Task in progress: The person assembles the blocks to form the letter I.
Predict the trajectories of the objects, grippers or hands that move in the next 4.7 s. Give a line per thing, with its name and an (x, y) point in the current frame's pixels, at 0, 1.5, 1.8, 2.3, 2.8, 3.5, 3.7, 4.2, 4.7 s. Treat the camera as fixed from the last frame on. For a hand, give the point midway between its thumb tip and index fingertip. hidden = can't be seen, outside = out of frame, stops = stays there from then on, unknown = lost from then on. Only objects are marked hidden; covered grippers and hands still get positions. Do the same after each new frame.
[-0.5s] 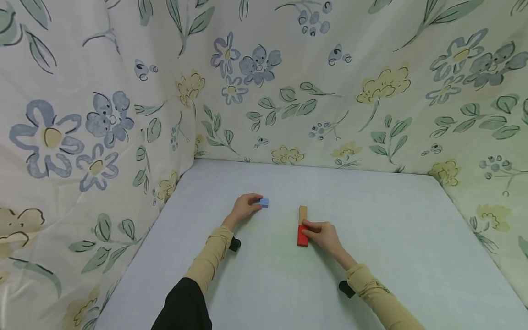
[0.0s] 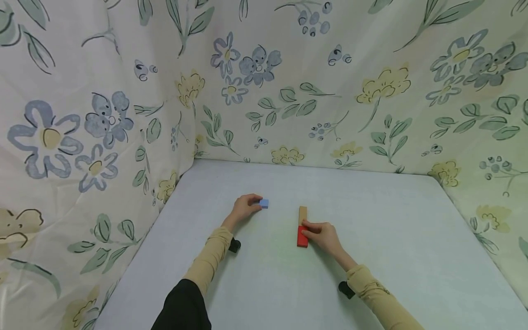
small blue block: (264, 204) (281, 198) (289, 198) (298, 193) (300, 191) (304, 195) (304, 196) stops
left hand: (261, 204) (278, 199) (286, 198) (296, 193) (297, 190) (301, 195) stops

